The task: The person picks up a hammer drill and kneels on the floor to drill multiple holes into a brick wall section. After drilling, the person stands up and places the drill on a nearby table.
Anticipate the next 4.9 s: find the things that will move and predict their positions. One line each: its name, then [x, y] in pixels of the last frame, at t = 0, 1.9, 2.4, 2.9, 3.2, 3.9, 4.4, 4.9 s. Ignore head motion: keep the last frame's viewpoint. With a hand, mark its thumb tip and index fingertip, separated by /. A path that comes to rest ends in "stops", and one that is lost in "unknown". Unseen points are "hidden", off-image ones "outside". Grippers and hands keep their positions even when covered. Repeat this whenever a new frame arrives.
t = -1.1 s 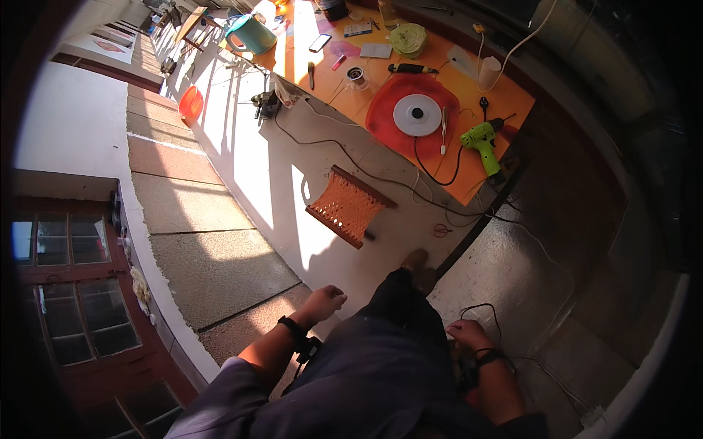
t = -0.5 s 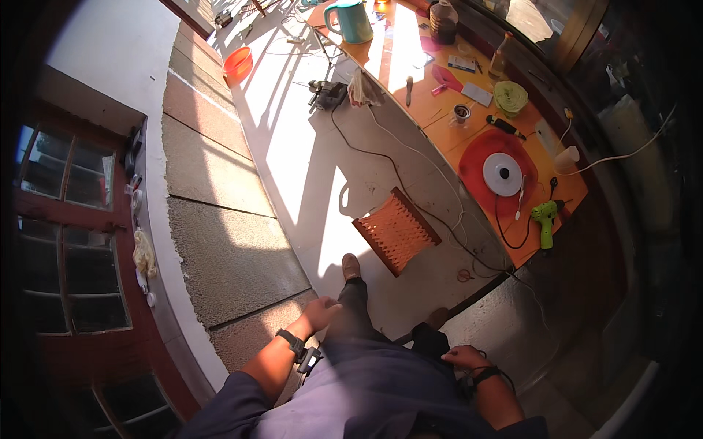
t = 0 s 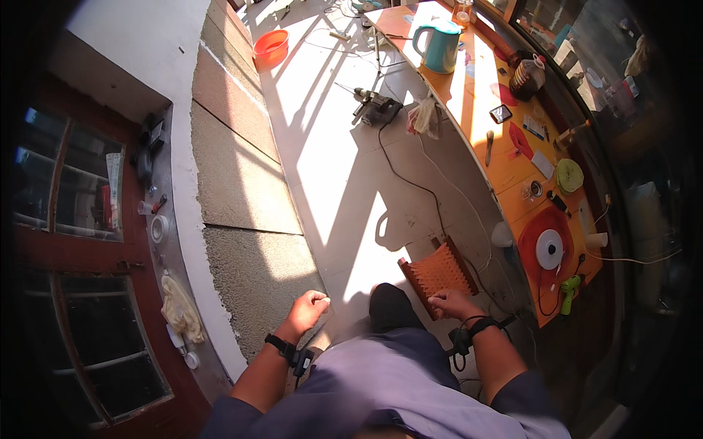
gray and blue hammer drill: [376, 106] [378, 93] [369, 71] [389, 55] [405, 75] [419, 126] [444, 117] [455, 109]
left hand: [328, 301]/[326, 300] [315, 68]/[313, 70] [321, 42]/[319, 44] [371, 12]/[370, 15] [404, 30]/[398, 37] [446, 108]/[435, 111] [472, 100]/[464, 103] [479, 94]/[477, 97]
right hand: [430, 300]/[431, 304] [380, 70]/[383, 72] [375, 39]/[377, 41] [398, 21]/[404, 26] [409, 35]/[417, 44] [433, 101]/[443, 110] [458, 89]/[472, 103] [467, 112]/[468, 133]

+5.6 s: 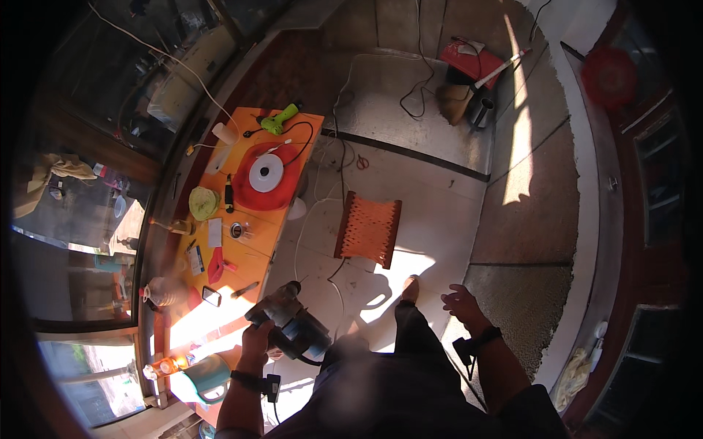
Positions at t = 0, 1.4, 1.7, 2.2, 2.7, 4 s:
gray and blue hammer drill: [286, 313] outside outside outside outside [384, 0]
left hand: [268, 323]/[271, 326] outside outside outside outside outside/[381, 1]
right hand: [440, 299]/[448, 290] [498, 70]/[498, 76] [502, 62]/[503, 70] [482, 35]/[489, 46] outside [397, 14]/[397, 19]

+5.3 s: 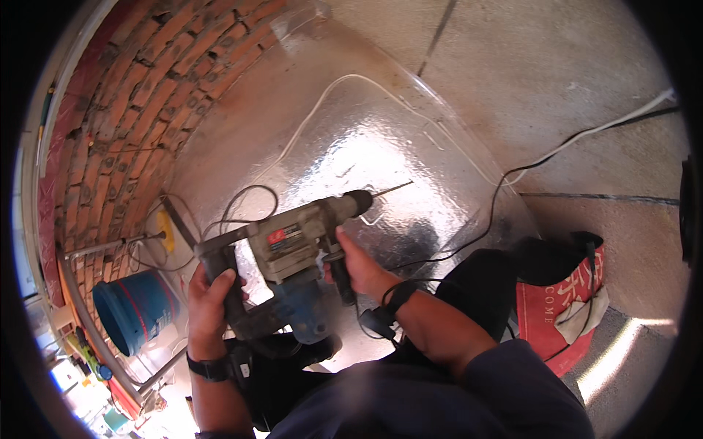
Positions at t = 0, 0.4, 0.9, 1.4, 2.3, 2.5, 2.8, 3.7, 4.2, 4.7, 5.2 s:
gray and blue hammer drill: [285, 249] [329, 245] [379, 238] [393, 253] [394, 259] [392, 259] stops
left hand: [231, 269]/[233, 261] [292, 275]/[286, 272] [356, 264]/[345, 266] [364, 273]/[352, 279] [366, 277]/[362, 288] [365, 278]/[360, 288] [364, 278]/[361, 287] [362, 279]/[358, 285] [362, 278]/[359, 286] stops
right hand: [342, 227]/[325, 246] [386, 209]/[378, 236] [422, 212]/[422, 234] [431, 224]/[430, 247] stops

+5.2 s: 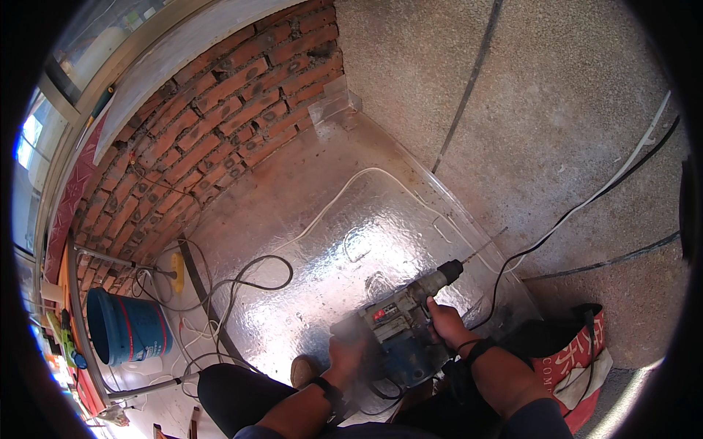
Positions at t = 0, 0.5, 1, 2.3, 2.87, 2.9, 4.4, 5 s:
gray and blue hammer drill: [390, 322] [388, 321] [399, 321] [402, 313] [407, 311] [408, 311] [415, 310] [425, 304]
left hand: [364, 335]/[360, 345] [361, 336]/[358, 345] [371, 336]/[361, 337] [377, 332]/[376, 332] [383, 332]/[383, 332] [384, 332]/[384, 332] [393, 330]/[392, 330] [404, 329]/[401, 324]
right hand: [429, 300]/[427, 321] [428, 299]/[425, 321] [435, 299]/[433, 321] [437, 290]/[436, 313] [440, 289]/[442, 312] [441, 289]/[442, 312] [449, 286]/[452, 311] [463, 279]/[464, 308]

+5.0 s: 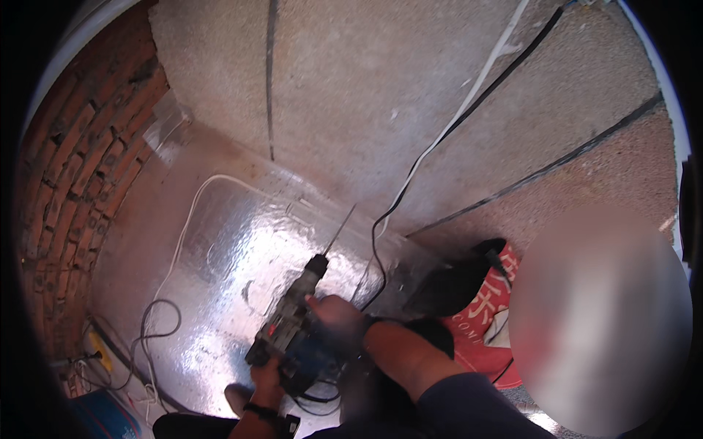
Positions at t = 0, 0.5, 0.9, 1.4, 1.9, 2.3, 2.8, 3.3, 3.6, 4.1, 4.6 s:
gray and blue hammer drill: [285, 331] [278, 355] [275, 346] [277, 339] [284, 337] [285, 340] [288, 339] [291, 337] [292, 332] stops
left hand: [279, 360]/[276, 355] [267, 378]/[267, 375] [266, 370]/[266, 368] [269, 365]/[267, 360] [276, 363]/[274, 359] [280, 363]/[276, 356] [284, 362]/[280, 358] [284, 360]/[282, 355] [285, 359]/[282, 353] [290, 354]/[286, 351] [289, 353]/[286, 350]
right hand: [309, 298]/[326, 324] [300, 319]/[321, 343] [296, 315]/[313, 336] [299, 306]/[315, 330] [304, 305]/[321, 328] [306, 303]/[322, 325] [310, 306]/[326, 328] [312, 302]/[329, 325] [313, 296]/[330, 319] [317, 298]/[333, 318] [316, 292]/[333, 314]

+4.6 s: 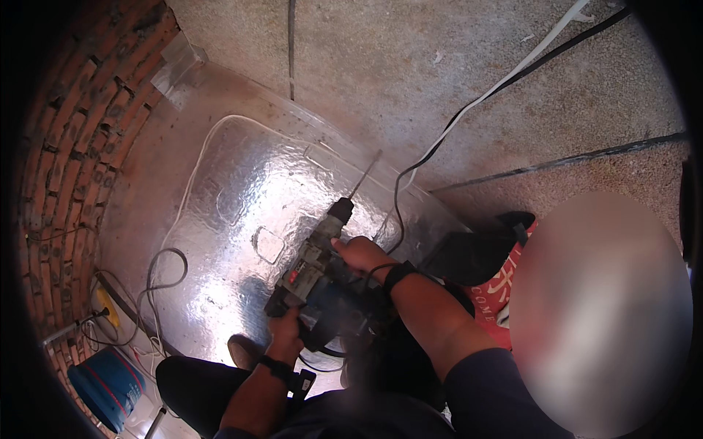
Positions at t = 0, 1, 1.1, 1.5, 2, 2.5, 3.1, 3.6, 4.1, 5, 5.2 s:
gray and blue hammer drill: [308, 279] [314, 274] [314, 273] [318, 272] [321, 271] [322, 266] [324, 266] [322, 267] [322, 266] [313, 269] [316, 268]
left hand: [299, 305]/[296, 301] [306, 303]/[302, 297] [307, 302]/[303, 297] [311, 298]/[305, 294] [313, 297]/[308, 291] [315, 295]/[313, 291] [316, 296]/[315, 293] [315, 296]/[312, 291] [313, 294]/[307, 287] stops
right hand: [334, 239]/[352, 265] [340, 232]/[357, 258] [341, 234]/[357, 257] [344, 235]/[357, 255] [346, 229]/[362, 253] [348, 228]/[362, 249] [349, 225]/[366, 249] [348, 225]/[365, 250] [350, 227]/[365, 250] [338, 230]/[351, 249] [341, 230]/[354, 249]

